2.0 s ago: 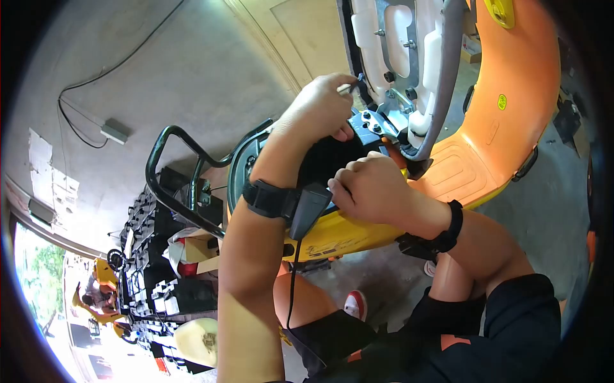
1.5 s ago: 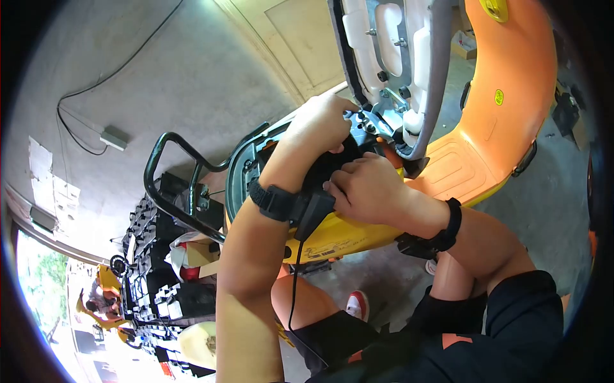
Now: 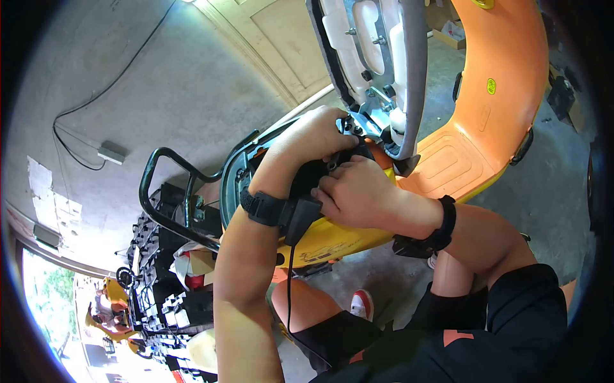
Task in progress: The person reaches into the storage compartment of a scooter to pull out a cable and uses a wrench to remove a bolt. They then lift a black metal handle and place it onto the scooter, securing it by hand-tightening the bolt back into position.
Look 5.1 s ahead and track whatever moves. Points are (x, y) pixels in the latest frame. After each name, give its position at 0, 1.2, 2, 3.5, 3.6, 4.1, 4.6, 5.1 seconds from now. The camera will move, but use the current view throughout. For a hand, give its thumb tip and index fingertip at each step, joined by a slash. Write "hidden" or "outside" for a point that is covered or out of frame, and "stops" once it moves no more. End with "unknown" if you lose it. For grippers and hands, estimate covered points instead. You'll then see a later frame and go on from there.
left hand: (352, 144)/(347, 128) (335, 142)/(336, 137) (339, 140)/(338, 141) (334, 132)/(336, 123) (330, 134)/(328, 131) (337, 122)/(326, 131) (339, 119)/(325, 130) (340, 120)/(327, 126)

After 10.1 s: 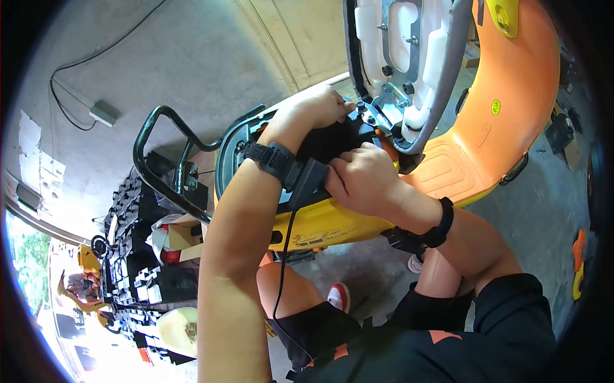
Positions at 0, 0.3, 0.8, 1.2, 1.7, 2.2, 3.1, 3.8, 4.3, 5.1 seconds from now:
small metal wrench: hidden hidden hidden hidden hidden hidden (350, 92) (336, 132) (344, 133) (340, 141)
left hand: (356, 107)/(338, 120) (354, 105)/(336, 118) (353, 102)/(336, 114) (354, 101)/(335, 109) (351, 95)/(333, 104) (350, 93)/(335, 102) (346, 95)/(334, 96) (359, 114)/(349, 125) (361, 116)/(356, 127) (362, 112)/(348, 135)

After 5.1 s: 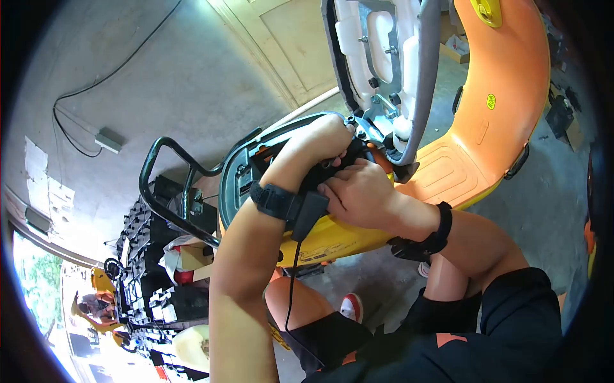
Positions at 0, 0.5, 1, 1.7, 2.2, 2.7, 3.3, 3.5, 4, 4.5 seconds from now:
left hand: (352, 128)/(341, 151) (356, 132)/(343, 148) (350, 125)/(345, 147) (353, 128)/(337, 144) (353, 142)/(342, 152) (348, 135)/(340, 139) (345, 140)/(346, 129) (346, 144)/(347, 134) (348, 139)/(346, 131) (347, 139)/(347, 132)

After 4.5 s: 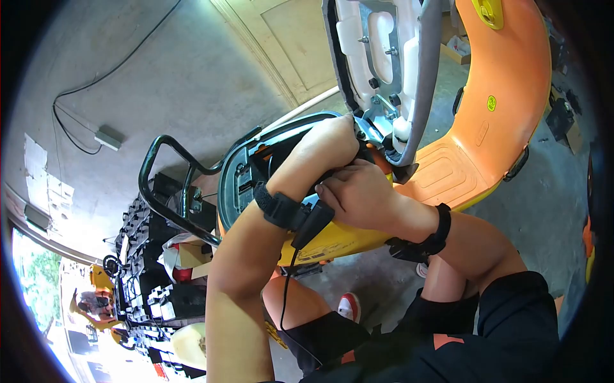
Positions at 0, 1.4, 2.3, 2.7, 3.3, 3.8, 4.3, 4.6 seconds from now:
small metal wrench: hidden hidden (295, 227) (288, 228) (236, 185) (243, 201) (251, 198) (246, 206)
left hand: (347, 139)/(347, 132) (344, 134)/(348, 120) (274, 212)/(275, 198) (280, 224)/(271, 216) (182, 224)/(170, 222) (204, 213)/(185, 204) stops
right hand: (321, 190)/(330, 191) (321, 185)/(331, 183) (313, 180)/(329, 186) (299, 216)/(299, 220) (249, 183)/(239, 178) (255, 197)/(247, 193) (264, 195)/(256, 190) (260, 209)/(253, 201)

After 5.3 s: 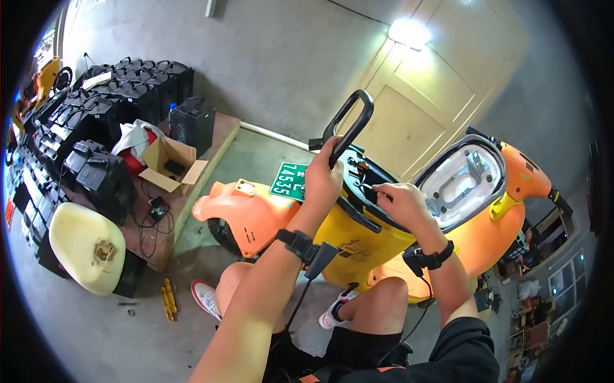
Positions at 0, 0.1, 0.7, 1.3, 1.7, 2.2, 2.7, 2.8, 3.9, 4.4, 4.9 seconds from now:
small metal wrench: (370, 188) (371, 187) (365, 185) (362, 181) (357, 174) (361, 173) (364, 172) (364, 185) (358, 176) (366, 175) (363, 184)
right hand: (380, 196)/(377, 189) (380, 194)/(377, 190) (368, 190)/(375, 194) (367, 186)/(371, 183) (365, 181)/(362, 175) (357, 164)/(352, 164) (371, 171)/(374, 181) (370, 181)/(376, 193) (363, 170)/(364, 170) (373, 174)/(376, 177) (369, 185)/(373, 190)

